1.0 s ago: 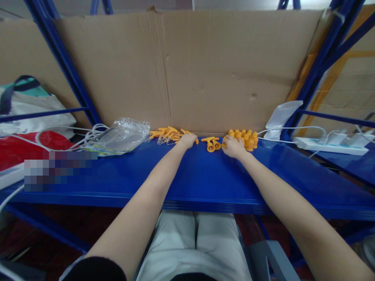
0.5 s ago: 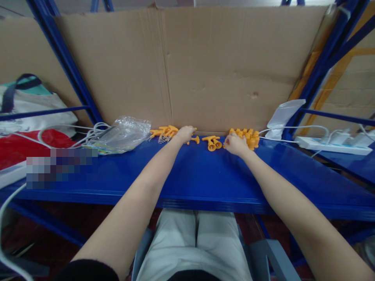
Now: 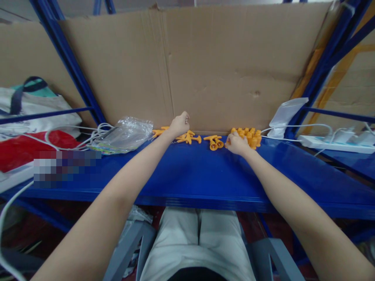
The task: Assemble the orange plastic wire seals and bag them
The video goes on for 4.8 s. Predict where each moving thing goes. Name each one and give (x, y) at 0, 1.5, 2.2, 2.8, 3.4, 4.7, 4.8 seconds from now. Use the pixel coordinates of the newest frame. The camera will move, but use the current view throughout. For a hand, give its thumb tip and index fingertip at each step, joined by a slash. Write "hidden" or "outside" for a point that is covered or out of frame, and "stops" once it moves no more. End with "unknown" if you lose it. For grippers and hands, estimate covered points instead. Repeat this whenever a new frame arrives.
orange T-handle with metal spiral: (186, 120) (191, 145) (197, 148) (195, 146) (198, 147) (200, 144) (200, 144)
orange bell-shaped plastic sleeve: (227, 145) (225, 151) (210, 149) (212, 144) stops
left hand: (185, 124)/(188, 119) (192, 146)/(194, 134) (196, 150)/(200, 149) (195, 148)/(200, 146) (197, 149)/(201, 149) (198, 146)/(202, 146) (198, 146)/(202, 146)
right hand: (227, 142)/(226, 142) (221, 142)/(220, 139) (213, 154)/(213, 154) (211, 150)/(213, 150) (214, 148)/(213, 144) (210, 147)/(204, 142) (210, 147)/(204, 142)

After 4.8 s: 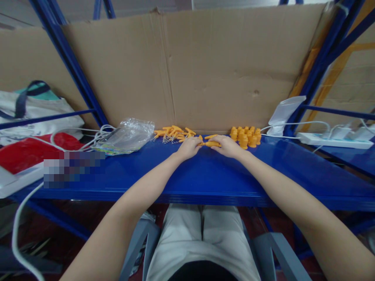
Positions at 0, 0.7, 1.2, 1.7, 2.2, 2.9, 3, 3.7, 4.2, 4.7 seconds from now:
left hand: (200, 146)/(203, 145) (200, 145)/(203, 144) (201, 145)/(203, 143) (202, 147)/(203, 144) (201, 146)/(203, 141) (201, 144)/(202, 139) stops
right hand: (211, 146)/(205, 142) (210, 145)/(205, 142) (211, 148)/(206, 143) (210, 146)/(208, 145) (211, 146)/(208, 144) (213, 146)/(209, 137) (213, 146)/(209, 137) (217, 147)/(214, 136) (215, 134)/(218, 146) (215, 137)/(215, 139)

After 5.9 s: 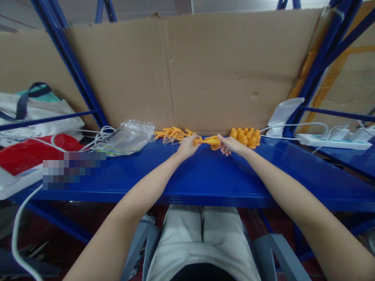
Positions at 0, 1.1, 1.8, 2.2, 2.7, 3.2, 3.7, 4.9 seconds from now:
orange T-handle with metal spiral: (199, 141) (199, 141) (198, 141) (198, 141) (198, 140) (203, 135) (207, 137) (207, 137)
orange bell-shaped plastic sleeve: (214, 141) (215, 142) (212, 142) (213, 142) (209, 147) (206, 147) (209, 145) (209, 144)
left hand: (200, 144)/(201, 139) (200, 143)/(201, 140) (199, 143)/(199, 139) (199, 143)/(199, 139) (194, 142)/(198, 138) (201, 137)/(205, 139) (207, 140)/(211, 139) (199, 138)/(200, 135)
right hand: (215, 134)/(217, 146) (219, 134)/(218, 143) (213, 142)/(213, 141) (219, 137)/(217, 142) (219, 150)/(221, 154) (219, 151)/(218, 152) (218, 151)/(217, 152) (225, 148)/(226, 148)

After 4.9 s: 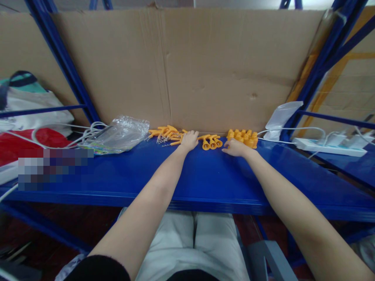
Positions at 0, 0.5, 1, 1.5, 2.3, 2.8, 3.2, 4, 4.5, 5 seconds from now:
orange T-handle with metal spiral: hidden (198, 130) (192, 133) (194, 133) (192, 128) (192, 114) (192, 126) (197, 141) stops
orange bell-shaped plastic sleeve: hidden hidden hidden hidden (225, 148) (215, 150) (214, 150) (221, 146) (221, 145) (217, 144)
left hand: (196, 138)/(197, 136) (198, 135)/(205, 130) (195, 139)/(199, 136) (194, 139)/(198, 137) (193, 134)/(194, 127) (191, 119)/(189, 111) (191, 129)/(193, 128) (196, 143)/(200, 140) stops
right hand: (221, 149)/(223, 149) (218, 151)/(218, 149) (219, 150)/(219, 150) (217, 151)/(218, 150) (218, 152)/(216, 149) (213, 155)/(215, 153) (211, 155)/(213, 154) (219, 150)/(220, 147) (222, 148)/(221, 145) (215, 147)/(213, 142)

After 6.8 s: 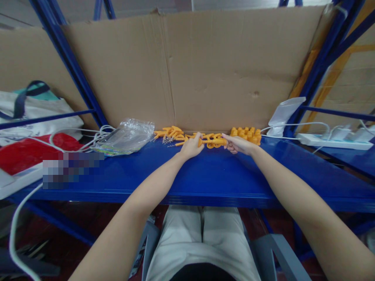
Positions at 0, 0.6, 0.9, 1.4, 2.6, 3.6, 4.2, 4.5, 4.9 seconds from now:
right hand: (221, 132)/(223, 149) (221, 140)/(218, 143) (222, 135)/(221, 148) (219, 141)/(220, 145) (219, 133)/(218, 144) (217, 135)/(218, 143) (218, 140)/(217, 137) (217, 141)/(218, 139) (215, 138)/(216, 139)

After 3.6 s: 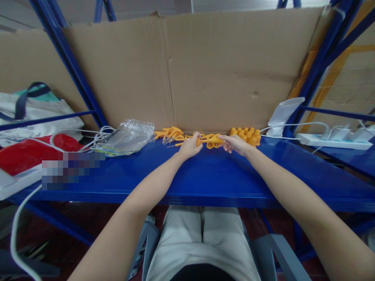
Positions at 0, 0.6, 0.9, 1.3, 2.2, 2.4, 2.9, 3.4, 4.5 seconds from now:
orange T-handle with metal spiral: (200, 141) (199, 141) (200, 142) (199, 141) (200, 141) (200, 139) (208, 127) (211, 134) (212, 136)
orange bell-shaped plastic sleeve: (217, 140) (215, 139) (215, 139) (214, 139) (215, 140) (214, 137) (219, 131) (221, 137) (221, 143)
left hand: (200, 144)/(200, 138) (200, 144)/(200, 140) (201, 144)/(200, 140) (200, 143)/(199, 139) (199, 143)/(199, 138) (201, 142)/(200, 134) (199, 140)/(199, 126) (211, 152)/(214, 144) (209, 148)/(209, 144)
right hand: (216, 135)/(218, 144) (217, 140)/(216, 137) (216, 141)/(218, 139) (215, 138)/(216, 139) (216, 137)/(217, 142) (216, 136)/(217, 138) (217, 134)/(221, 130) (218, 142)/(217, 137) (221, 146)/(216, 139)

